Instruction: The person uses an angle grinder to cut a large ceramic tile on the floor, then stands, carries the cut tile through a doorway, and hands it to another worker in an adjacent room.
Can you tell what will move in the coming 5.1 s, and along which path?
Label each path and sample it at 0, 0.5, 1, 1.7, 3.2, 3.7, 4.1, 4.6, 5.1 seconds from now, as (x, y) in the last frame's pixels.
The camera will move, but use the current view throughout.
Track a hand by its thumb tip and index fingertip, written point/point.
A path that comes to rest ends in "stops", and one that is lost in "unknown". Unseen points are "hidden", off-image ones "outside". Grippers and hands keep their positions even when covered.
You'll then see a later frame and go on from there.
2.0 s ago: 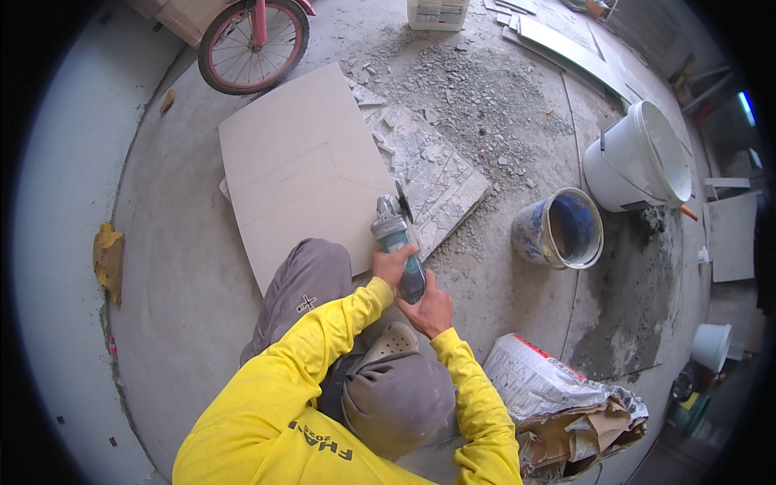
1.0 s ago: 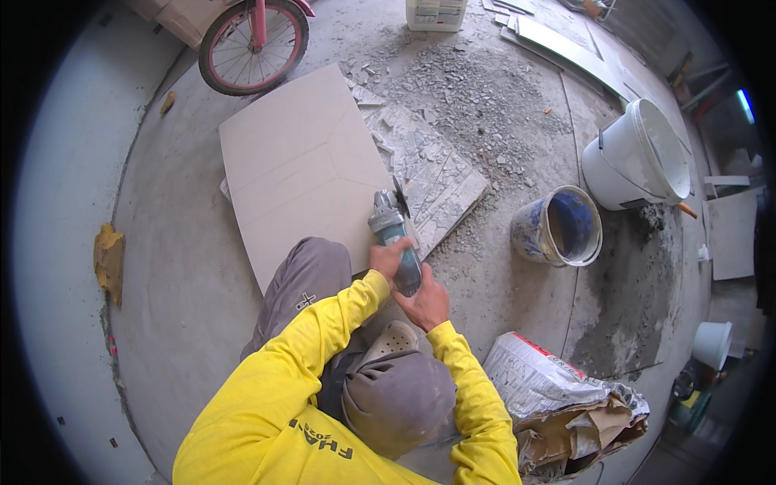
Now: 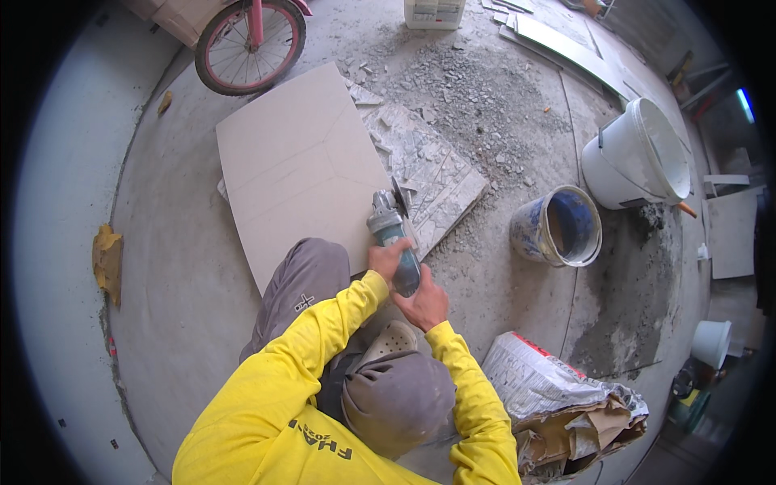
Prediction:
teal angle grinder: (393, 236) (402, 231) (430, 242) (390, 238) stops
left hand: (408, 240)/(405, 246) (420, 237)/(413, 234) (449, 251)/(439, 245) (406, 241)/(403, 241) stops
right hand: (394, 292)/(420, 272) (401, 287)/(431, 265) (425, 299)/(456, 276) (390, 292)/(416, 272) stops

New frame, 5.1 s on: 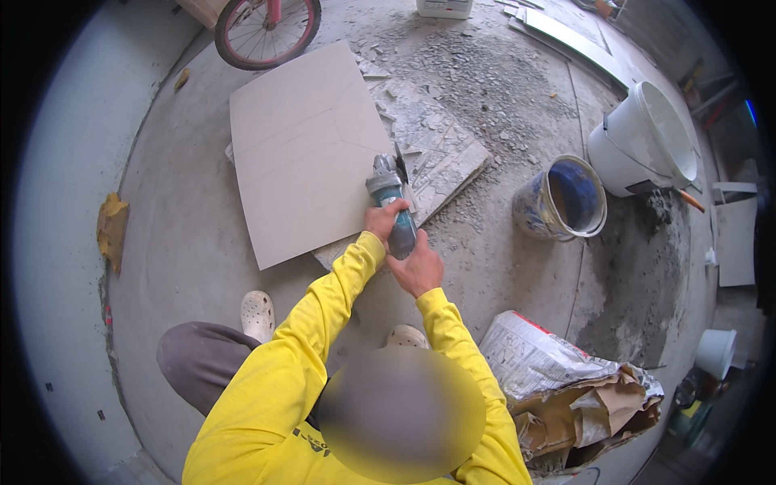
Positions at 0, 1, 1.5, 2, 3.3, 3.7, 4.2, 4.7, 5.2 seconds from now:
teal angle grinder: (389, 200) (391, 204) (392, 206) (394, 211) (395, 216) (392, 210) (397, 218) stops
left hand: (406, 201)/(403, 207) (408, 206)/(405, 211) (408, 208)/(406, 214) (410, 214)/(407, 219) (412, 218)/(409, 223) (409, 211)/(405, 218) (412, 221)/(409, 225) stops
right hand: (390, 255)/(417, 240) (392, 260)/(419, 243) (392, 263)/(419, 246) (390, 267)/(421, 249) (394, 274)/(423, 253) (394, 266)/(422, 249) (395, 276)/(423, 255) stops

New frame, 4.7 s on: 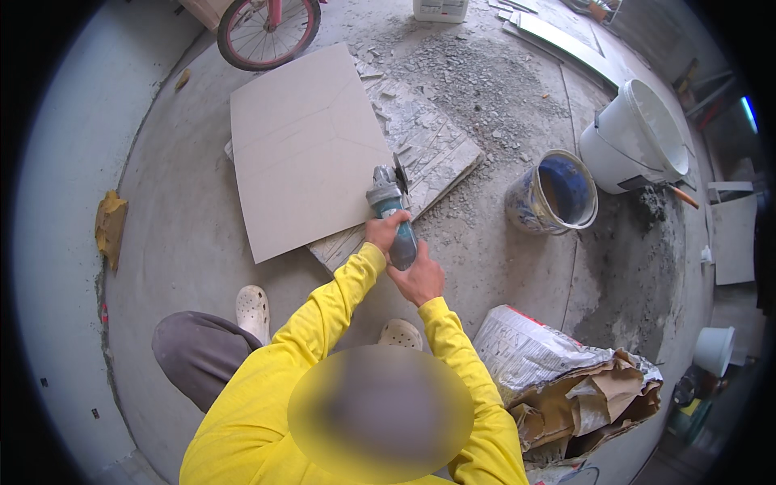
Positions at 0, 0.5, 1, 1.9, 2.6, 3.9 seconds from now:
teal angle grinder: (389, 210) (391, 212) (395, 222) (401, 238) (394, 222) (398, 233)
left hand: (406, 214)/(403, 218) (407, 216)/(403, 221) (410, 224)/(406, 230) (418, 242)/(412, 245) (409, 226)/(405, 231) (415, 236)/(411, 240)
right hand: (388, 266)/(418, 248) (389, 268)/(417, 249) (395, 277)/(420, 258) (400, 292)/(427, 271) (393, 277)/(422, 258) (399, 287)/(424, 267)

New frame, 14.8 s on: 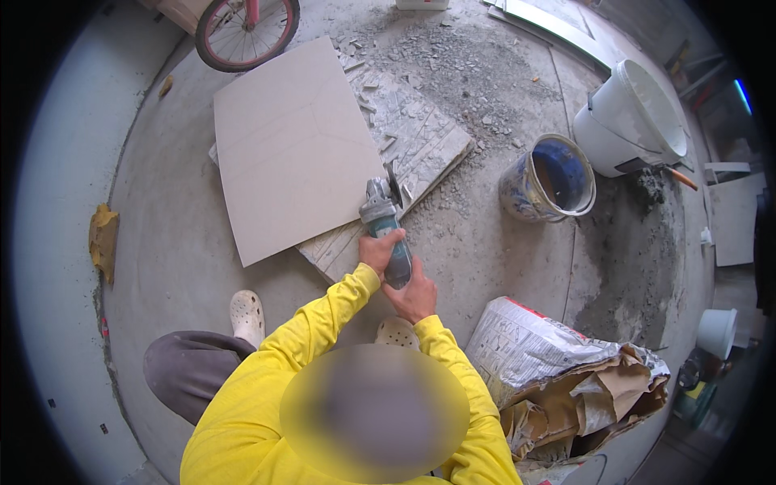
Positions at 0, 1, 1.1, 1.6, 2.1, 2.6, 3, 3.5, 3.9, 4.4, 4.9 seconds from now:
teal angle grinder: (383, 227) (385, 233) (385, 234) (384, 234) (370, 226) (387, 240) (338, 208) (307, 229) (314, 234) (314, 239) (326, 240)
small tile offcut: (407, 192) (407, 192) (407, 192) (407, 192) (407, 192) (407, 192) (407, 192) (403, 198) (426, 168) (453, 180) (478, 191)
left hand: (400, 232)/(396, 236) (401, 238)/(397, 241) (401, 238)/(397, 241) (400, 238)/(396, 242) (377, 228)/(381, 228) (393, 250)/(403, 252) (335, 214)/(352, 205) (297, 219)/(317, 211) (305, 220)/(322, 213) (307, 225)/(324, 219) (321, 225)/(337, 222)
right hand: (384, 283)/(412, 260) (383, 288)/(413, 264) (383, 289)/(412, 265) (383, 289)/(413, 266) (370, 291)/(394, 253) (375, 297)/(409, 265) (350, 279)/(379, 233) (401, 207)/(410, 198) (424, 172)/(428, 156) (400, 182)/(390, 168) (394, 173)/(387, 156)

